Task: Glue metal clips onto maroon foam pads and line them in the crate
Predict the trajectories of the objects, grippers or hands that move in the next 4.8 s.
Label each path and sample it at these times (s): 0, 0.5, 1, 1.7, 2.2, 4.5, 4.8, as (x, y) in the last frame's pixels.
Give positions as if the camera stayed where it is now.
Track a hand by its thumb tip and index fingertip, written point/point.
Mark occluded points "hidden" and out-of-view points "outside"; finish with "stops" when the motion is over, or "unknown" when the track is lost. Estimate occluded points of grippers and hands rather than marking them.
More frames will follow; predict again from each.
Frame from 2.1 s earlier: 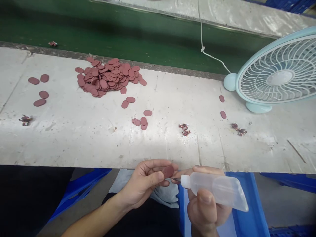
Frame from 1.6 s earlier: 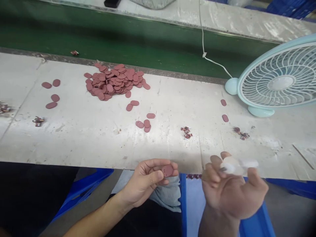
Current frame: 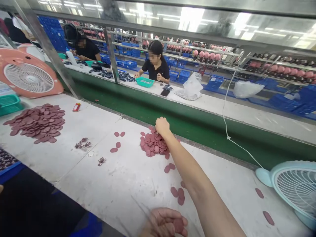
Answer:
maroon oval foam pad: (178, 225) (180, 233) outside outside outside hidden hidden
maroon oval foam pad: (174, 192) (174, 192) (174, 192) (174, 192) (174, 192) outside outside
small metal clip with ring: (166, 164) outside outside outside outside hidden hidden
left hand: (176, 228)/(179, 217) (179, 233)/(181, 225) outside outside outside outside outside
right hand: (154, 118)/(155, 119) outside outside outside outside outside outside

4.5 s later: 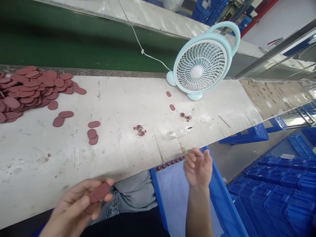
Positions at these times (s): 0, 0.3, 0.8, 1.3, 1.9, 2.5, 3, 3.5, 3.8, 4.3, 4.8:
translucent glue bottle: (178, 133) (178, 132) (150, 181) (146, 184) (139, 190) (139, 193) (146, 184) (174, 131) stops
maroon oval foam pad: (100, 192) (121, 184) (120, 183) (118, 185) (116, 185) (117, 185) (114, 185) (89, 170) (78, 161) (82, 160) (82, 161)
small metal clip with ring: hidden hidden hidden hidden hidden hidden hidden hidden hidden (21, 53) (72, 57)
left hand: (94, 188)/(99, 185) (113, 191)/(119, 178) (111, 188)/(116, 175) (111, 187)/(117, 175) (107, 189)/(114, 176) (105, 189)/(116, 177) (104, 189)/(113, 176) (71, 176)/(80, 164) (58, 166)/(68, 157) (59, 167)/(71, 155) (60, 167)/(72, 156)
right hand: (205, 149)/(190, 148) (187, 126)/(178, 126) (145, 189)/(145, 168) unknown

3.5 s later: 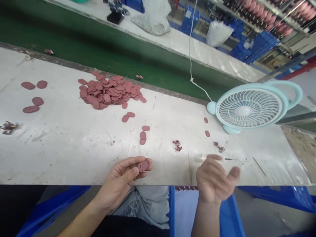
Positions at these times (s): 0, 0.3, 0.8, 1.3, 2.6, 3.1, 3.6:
maroon oval foam pad: (143, 166) (135, 156) (136, 155) (136, 157) hidden (136, 156) (147, 175)
small metal clip with ring: (140, 77) (140, 77) (150, 80) (157, 82) hidden hidden (184, 141)
small metal clip with ring: (49, 51) (49, 51) (49, 51) (49, 51) hidden (132, 107) (152, 174)
left hand: (139, 167)/(144, 160) (132, 156)/(136, 151) stops
right hand: (232, 164)/(220, 158) (162, 98)/(161, 101) (148, 82)/(151, 79) (154, 87)/(156, 83) (98, 64)/(102, 59) (132, 108)/(130, 109) (152, 179)/(149, 170)

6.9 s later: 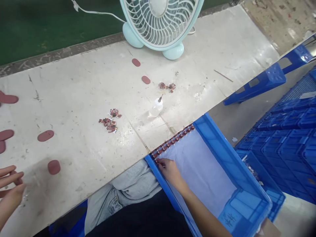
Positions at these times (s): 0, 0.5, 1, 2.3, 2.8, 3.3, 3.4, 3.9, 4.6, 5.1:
translucent glue bottle: (154, 109) (154, 109) (153, 111) hidden hidden hidden (152, 138) (155, 112) stops
maroon oval foam pad: hidden hidden (53, 221) (60, 211) (61, 211) (58, 211) (52, 213) (43, 211) (40, 210) (38, 213)
small metal clip with ring: (115, 113) (115, 113) (115, 113) (115, 113) (115, 113) (115, 113) (115, 113) (115, 113) (115, 113) (100, 117)
right hand: (156, 164)/(156, 163) (162, 161)/(161, 162) (159, 99)/(138, 102) unknown

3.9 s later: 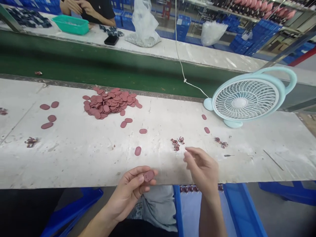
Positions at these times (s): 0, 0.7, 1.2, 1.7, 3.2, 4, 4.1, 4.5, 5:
maroon oval foam pad: (149, 176) (143, 174) (144, 175) (146, 177) (155, 179) (190, 207) (187, 203) (183, 197) (187, 194)
maroon oval foam pad: (138, 151) (138, 151) (138, 151) (138, 151) (138, 151) (138, 154) (138, 154) (137, 156) (133, 164)
small metal clip with ring: (181, 140) (181, 140) (170, 136) (152, 182) (159, 178) (191, 209) (188, 204) (184, 198) (188, 195)
left hand: (146, 175)/(150, 169) (141, 173)/(144, 167) (142, 174)/(146, 168) (142, 181)/(146, 172) (152, 181)/(154, 186) unknown
right hand: (191, 153)/(187, 146) (188, 151)/(186, 151) (167, 136)/(167, 138) (154, 189)/(148, 179) (160, 182)/(156, 173) (193, 206)/(188, 205) (189, 204)/(185, 201) (183, 199)/(182, 196) (189, 198)/(188, 197)

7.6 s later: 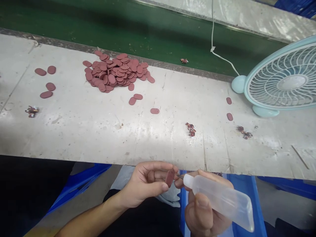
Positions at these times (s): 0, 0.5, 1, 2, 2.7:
translucent glue bottle: hidden hidden (235, 175) hidden (246, 141)
maroon oval foam pad: (170, 178) (169, 177) (168, 175) hidden (138, 149)
small metal clip with ring: (184, 61) (184, 61) (184, 61) hidden (151, 145)

